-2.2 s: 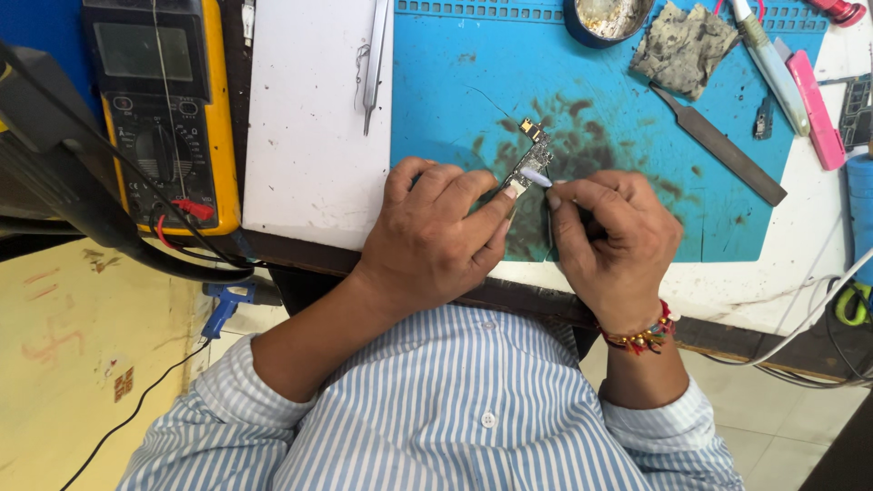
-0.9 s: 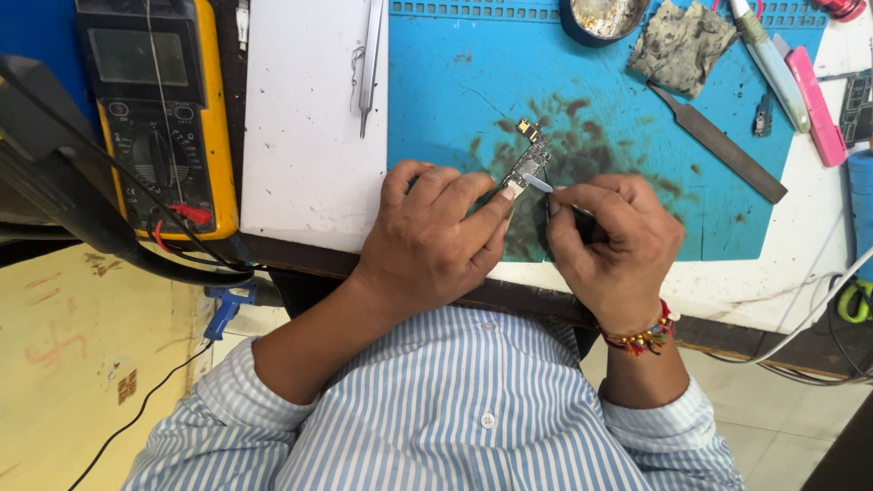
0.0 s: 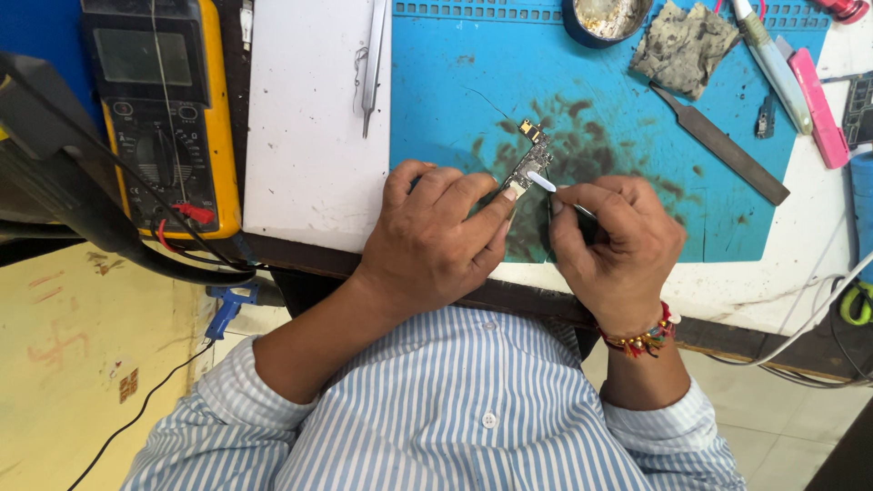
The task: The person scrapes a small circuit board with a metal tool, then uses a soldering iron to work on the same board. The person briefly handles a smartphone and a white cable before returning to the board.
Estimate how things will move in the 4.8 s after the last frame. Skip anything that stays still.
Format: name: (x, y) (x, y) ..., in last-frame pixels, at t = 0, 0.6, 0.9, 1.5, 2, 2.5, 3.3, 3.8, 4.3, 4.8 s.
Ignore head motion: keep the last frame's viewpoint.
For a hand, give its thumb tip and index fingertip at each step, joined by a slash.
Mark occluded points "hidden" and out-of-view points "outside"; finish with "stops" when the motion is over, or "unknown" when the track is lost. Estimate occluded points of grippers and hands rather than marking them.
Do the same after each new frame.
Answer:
right hand: (564, 203)/(569, 192) (575, 190)/(580, 192) (560, 196)/(563, 187) (555, 199)/(555, 190) (554, 195)/(556, 184) (554, 196)/(554, 187) (555, 199)/(558, 189) (559, 197)/(561, 189) (561, 199)/(560, 189) (580, 194)/(586, 188)

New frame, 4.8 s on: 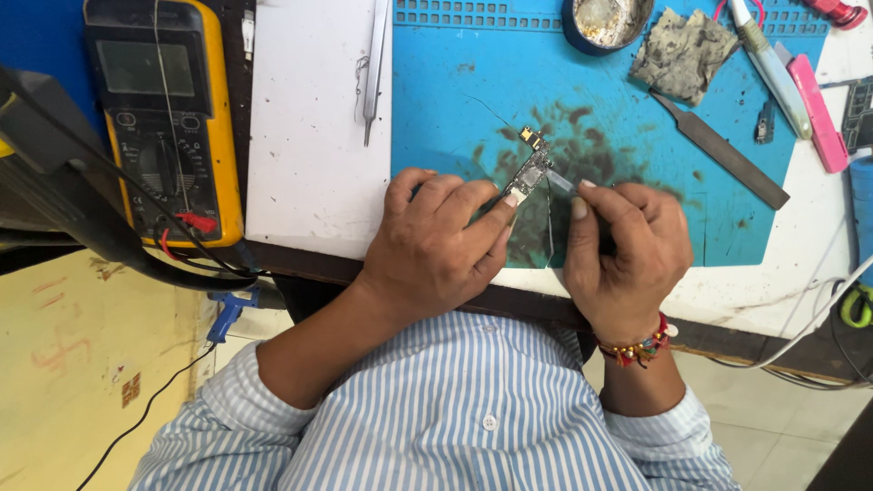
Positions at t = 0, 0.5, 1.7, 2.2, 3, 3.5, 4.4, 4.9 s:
small circuit board: (524, 180) (525, 181) (523, 182) (521, 192) (520, 211) (520, 211) (534, 198) (529, 188)
slim metal scraping tool: (580, 195) (559, 194) (633, 134) (644, 128) stops
dark gray soldering iron: hidden hidden hidden hidden (50, 13) (387, 265) (713, 307) (705, 348)
left hand: (506, 231)/(509, 199) (506, 231)/(509, 199) (505, 234)/(509, 203) (500, 250)/(508, 217) outside (433, 215)/(437, 203) (512, 239)/(494, 206) (503, 228)/(500, 183)
right hand: (582, 200)/(588, 194) (557, 204)/(560, 194) (641, 203)/(664, 174) (547, 274)/(568, 300) (535, 274)/(558, 295) (537, 282)/(579, 262) (699, 278)/(710, 271) (679, 306)/(688, 298)

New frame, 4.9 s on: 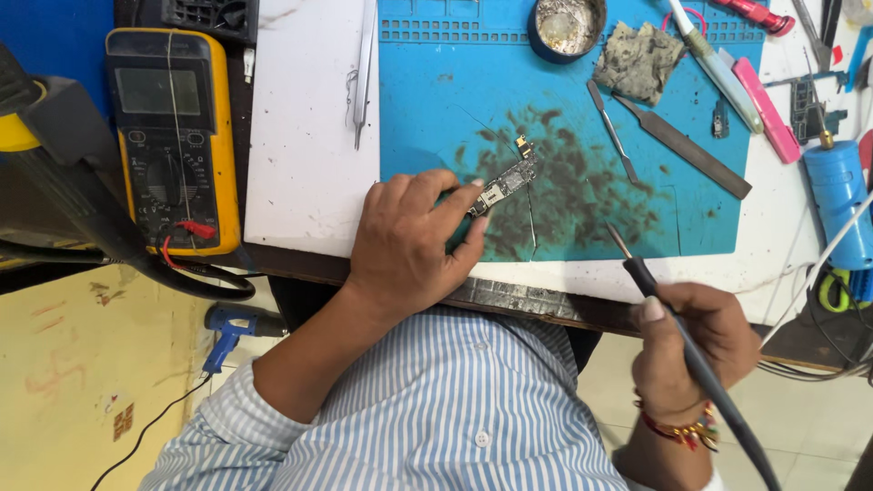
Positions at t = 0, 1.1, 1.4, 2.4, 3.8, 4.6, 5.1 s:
small circuit board: (501, 187) (498, 179) (498, 178) (499, 177) (499, 177) (501, 177) (492, 170)
dark gray soldering iron: (678, 331) (563, 274) (564, 272) (569, 270) (562, 270) (574, 275) (575, 275)
left hand: (481, 227)/(475, 185) (481, 216)/(473, 185) (481, 216)/(473, 185) (484, 216)/(475, 184) (482, 216)/(473, 183) (481, 215)/(475, 183) (440, 183)/(473, 160)
right hand: (650, 294)/(658, 286) (535, 249)/(554, 240) (536, 246)/(557, 238) (542, 238)/(563, 231) (534, 245)/(558, 237) (552, 247)/(569, 238) (549, 243)/(567, 235)

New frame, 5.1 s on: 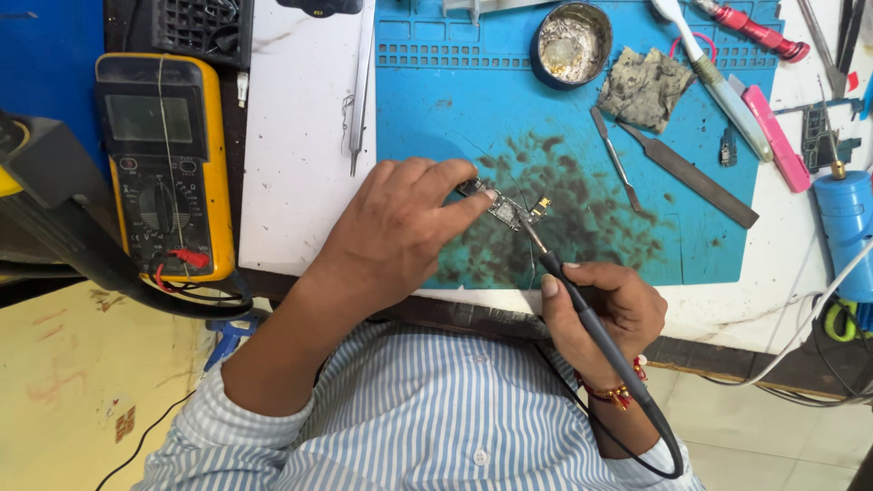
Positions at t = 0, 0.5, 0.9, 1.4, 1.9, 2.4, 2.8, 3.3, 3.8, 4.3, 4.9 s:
dark gray soldering iron: (581, 308) (574, 301) (573, 300) (573, 301) (572, 302) (576, 306) (573, 276) (594, 289) (574, 310) (567, 307) (561, 305)
left hand: (444, 214)/(479, 192) (470, 238)/(482, 203) (472, 238)/(482, 203) (473, 240)/(483, 205) (473, 240)/(483, 205) (473, 239)/(483, 204) (467, 232)/(473, 207) (498, 258)/(492, 178) (489, 267)/(465, 221) (484, 265)/(467, 232) (485, 263)/(469, 235)
right hand: (555, 274)/(574, 267) (544, 268)/(562, 261) (540, 270)/(561, 263) (540, 270)/(562, 264) (539, 270)/(561, 265) (544, 278)/(561, 269) (548, 248)/(573, 215) (572, 287)/(603, 246) (543, 277)/(562, 268) (533, 271)/(553, 265) (528, 273)/(547, 264)

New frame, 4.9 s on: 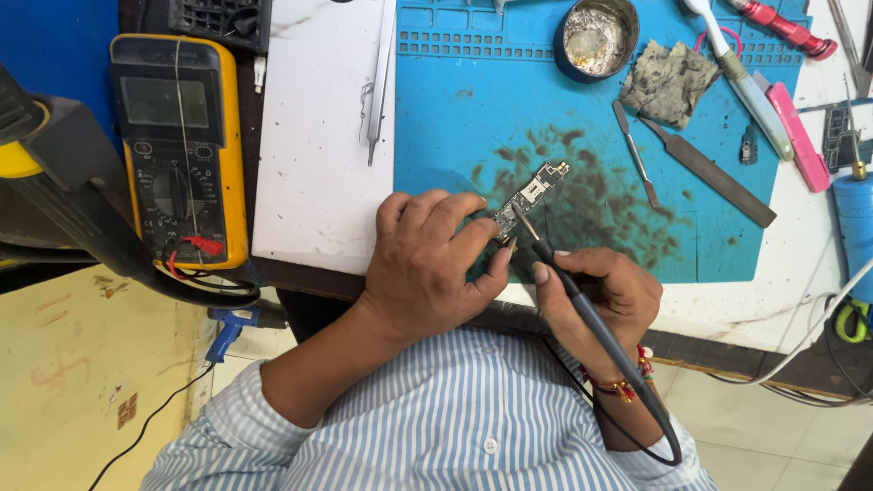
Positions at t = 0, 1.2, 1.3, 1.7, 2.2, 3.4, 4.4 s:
left hand: (503, 255)/(487, 227) (503, 255)/(486, 225) (507, 260)/(483, 222) (493, 247)/(497, 209) (491, 245)/(483, 211) stops
right hand: (544, 267)/(564, 258) (541, 274)/(558, 264) (557, 261)/(577, 251) (560, 260)/(579, 249) (537, 268)/(555, 259) stops

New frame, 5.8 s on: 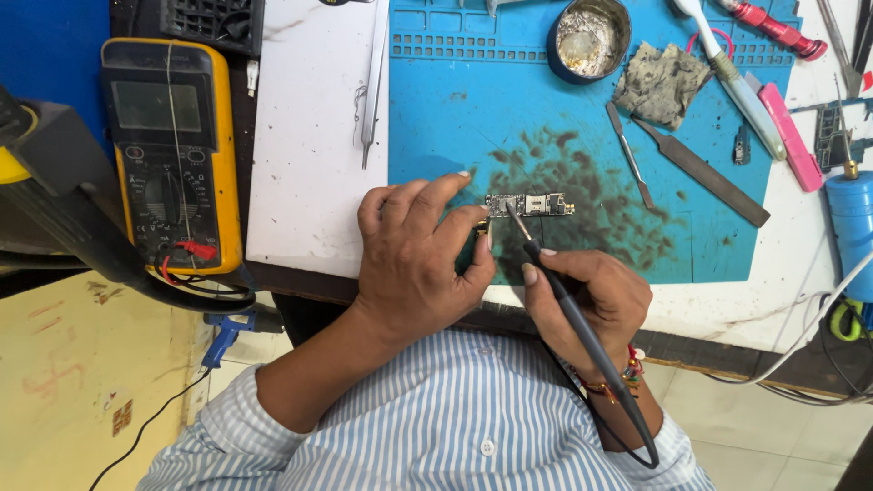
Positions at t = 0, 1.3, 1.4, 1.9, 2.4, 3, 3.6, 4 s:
small circuit board: (527, 205) (528, 225) (527, 225) (520, 217) (514, 213) stops
dark gray soldering iron: (563, 299) (592, 290) (585, 295) (586, 291) (573, 292) stops
left hand: (483, 240)/(475, 211) (497, 251)/(494, 225) stops
right hand: (532, 266)/(551, 257) (569, 261)/(590, 239) (564, 267)/(582, 253) (552, 260)/(569, 250) (539, 261)/(556, 254) stops

